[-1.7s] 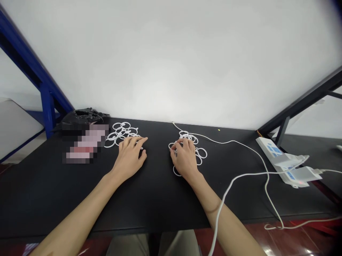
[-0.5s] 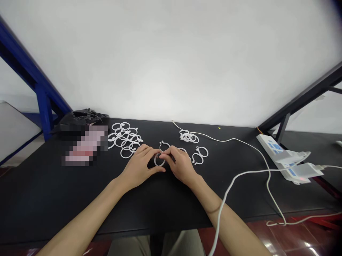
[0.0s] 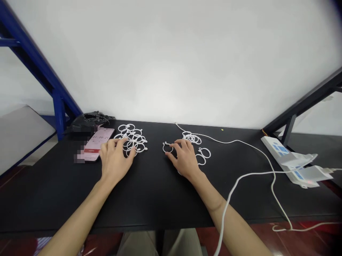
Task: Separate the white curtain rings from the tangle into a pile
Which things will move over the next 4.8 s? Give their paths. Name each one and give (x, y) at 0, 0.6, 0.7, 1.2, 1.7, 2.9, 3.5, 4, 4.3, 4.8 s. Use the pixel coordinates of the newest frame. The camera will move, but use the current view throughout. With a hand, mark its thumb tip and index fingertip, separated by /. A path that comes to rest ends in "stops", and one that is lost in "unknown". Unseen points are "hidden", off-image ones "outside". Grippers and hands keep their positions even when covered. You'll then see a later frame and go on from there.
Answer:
white curtain ring: (168, 148) (166, 148) (162, 151) (157, 165) (158, 159) hidden hidden hidden hidden hidden
white curtain ring: hidden hidden hidden hidden hidden (187, 141) (169, 155) (168, 157) (147, 138) hidden
left hand: (134, 147)/(128, 139) (141, 149)/(140, 142) (151, 155)/(153, 150) (155, 157)/(160, 159) (159, 162)/(161, 152) (166, 157)/(170, 153) (170, 160)/(171, 149) (170, 161)/(170, 149) (150, 138)/(148, 132) (138, 129)/(132, 123)
right hand: (167, 152)/(170, 146) (167, 153)/(167, 154) (163, 157)/(165, 155) (158, 162)/(157, 158) (161, 156)/(160, 150) (184, 140)/(184, 142) (171, 150)/(169, 149) (168, 152)/(169, 156) (177, 144)/(177, 138) (179, 143)/(177, 143)

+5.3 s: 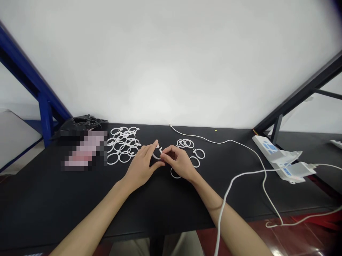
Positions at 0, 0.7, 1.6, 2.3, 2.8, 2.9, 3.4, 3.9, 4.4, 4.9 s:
white curtain ring: (157, 153) (161, 159) (126, 145) hidden hidden hidden hidden hidden hidden hidden
white curtain ring: hidden hidden (177, 156) (162, 158) (162, 160) (162, 159) (132, 146) hidden hidden hidden
white curtain ring: (176, 172) (176, 172) (176, 172) (176, 172) (176, 172) (176, 172) (176, 172) (173, 170) (159, 161) (163, 165)
left hand: (164, 161)/(160, 141) (164, 164)/(165, 151) (131, 142)/(122, 129) (166, 165)/(166, 150) (165, 166)/(165, 154) (165, 165)/(165, 153) (136, 144)/(133, 133) (171, 176)/(170, 172) (162, 163)/(160, 156) (166, 164)/(164, 158)
right hand: (161, 154)/(162, 155) (162, 153)/(165, 157) (171, 158)/(174, 153) (165, 153)/(166, 152) (163, 154)/(166, 158) (164, 152)/(165, 155) (175, 147)/(183, 154) (175, 147)/(180, 156) (169, 149)/(170, 151) (164, 154)/(164, 158)

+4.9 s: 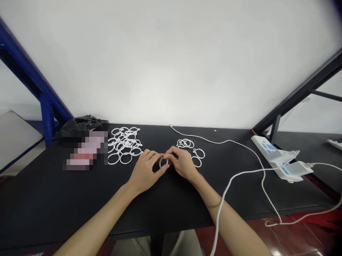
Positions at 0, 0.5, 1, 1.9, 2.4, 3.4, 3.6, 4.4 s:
white curtain ring: (164, 164) (138, 142) hidden hidden hidden hidden hidden hidden
white curtain ring: hidden (182, 147) (166, 157) (154, 149) (141, 145) hidden hidden hidden
white curtain ring: hidden hidden hidden hidden (183, 144) (164, 160) (165, 161) (141, 148)
white curtain ring: hidden hidden hidden hidden hidden (189, 145) (189, 145) (182, 147)
left hand: (167, 164)/(165, 158) (141, 142)/(139, 134) (161, 156)/(160, 145) (157, 152)/(157, 143) (148, 150)/(150, 141) (167, 165)/(166, 154) (168, 164)/(166, 155) (138, 153)/(141, 143)
right hand: (165, 153)/(165, 158) (182, 145)/(185, 147) (169, 149)/(171, 152) (171, 147)/(172, 144) (185, 144)/(185, 144) (164, 152)/(168, 156) (165, 152)/(169, 156) (185, 150)/(180, 144)

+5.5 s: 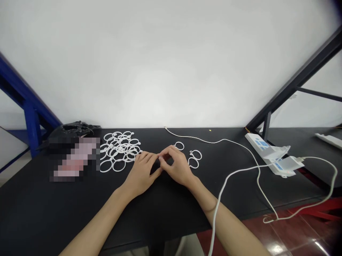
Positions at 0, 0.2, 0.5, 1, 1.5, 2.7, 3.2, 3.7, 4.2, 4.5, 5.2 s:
white curtain ring: (163, 159) (159, 162) (156, 164) (142, 151) (134, 151) hidden hidden hidden hidden hidden hidden
white curtain ring: (180, 146) (180, 146) (180, 146) (177, 148) (174, 151) (143, 151) hidden hidden hidden hidden hidden
white curtain ring: (197, 154) (197, 154) (197, 154) (197, 154) (197, 154) (197, 154) (191, 149) (173, 156) (159, 169) (154, 168) (156, 164)
left hand: (161, 166)/(162, 156) (159, 165)/(160, 157) (158, 167)/(157, 158) (145, 153)/(145, 143) (133, 146)/(130, 137) (147, 153)/(144, 145) (122, 154)/(112, 147) (149, 159)/(148, 150) (159, 166)/(158, 164) (153, 161)/(155, 161) (162, 167)/(160, 157)
right hand: (162, 158)/(159, 157) (162, 158)/(160, 156) (158, 158)/(157, 161) (168, 150)/(168, 143) (174, 151)/(172, 150) (169, 147)/(168, 145) (186, 148)/(189, 146) (173, 144)/(173, 145) (158, 156)/(157, 158) (155, 160)/(155, 160) (158, 157)/(162, 158)

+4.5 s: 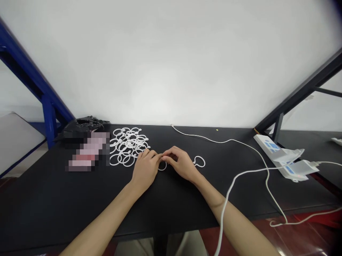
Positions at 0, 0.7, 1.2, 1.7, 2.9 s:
white curtain ring: (162, 164) (164, 160) (165, 161) (125, 147) hidden
left hand: (160, 158)/(162, 158) (169, 163)/(167, 154) (171, 166)/(167, 156) (129, 143)/(123, 135) (167, 164)/(164, 150)
right hand: (163, 157)/(162, 156) (166, 154)/(169, 155) (168, 154)/(168, 158) (185, 148)/(190, 150) (166, 159)/(163, 158)

